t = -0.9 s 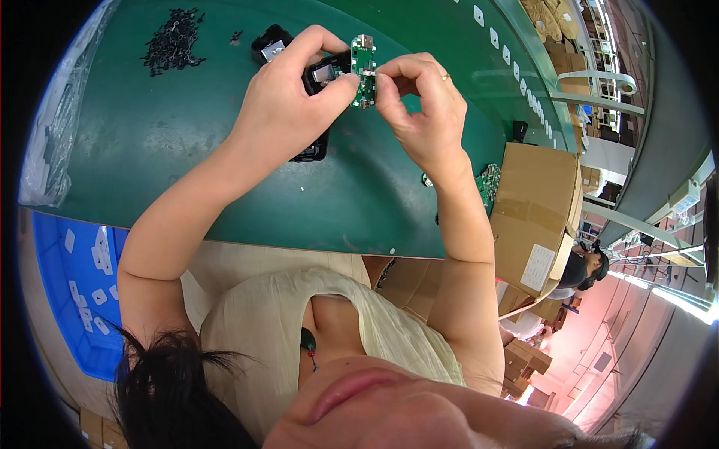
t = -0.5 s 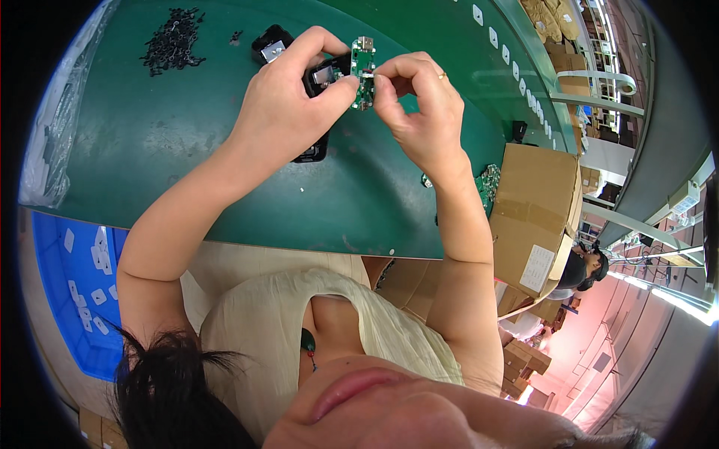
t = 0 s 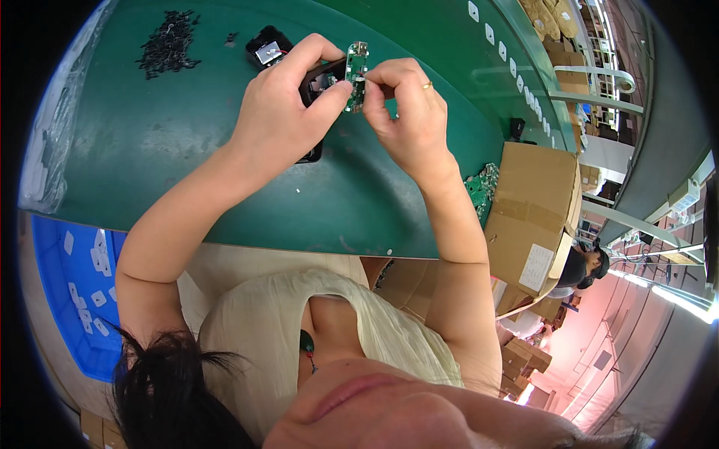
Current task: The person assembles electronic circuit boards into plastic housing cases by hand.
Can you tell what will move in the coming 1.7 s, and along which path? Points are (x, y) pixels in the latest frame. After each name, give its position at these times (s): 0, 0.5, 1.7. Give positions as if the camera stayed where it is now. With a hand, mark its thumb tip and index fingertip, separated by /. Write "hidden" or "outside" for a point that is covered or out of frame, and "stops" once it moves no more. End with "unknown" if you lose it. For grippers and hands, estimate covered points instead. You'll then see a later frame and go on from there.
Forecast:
black plastic housing case: (321, 82) (327, 81) (348, 55)
green circuit board: (356, 76) (361, 74) (383, 66)
left hand: (346, 84)/(340, 64) (349, 82)/(346, 62) (352, 59)/(366, 26)
right hand: (370, 83)/(381, 77) (370, 84)/(383, 78) (360, 86)/(421, 35)

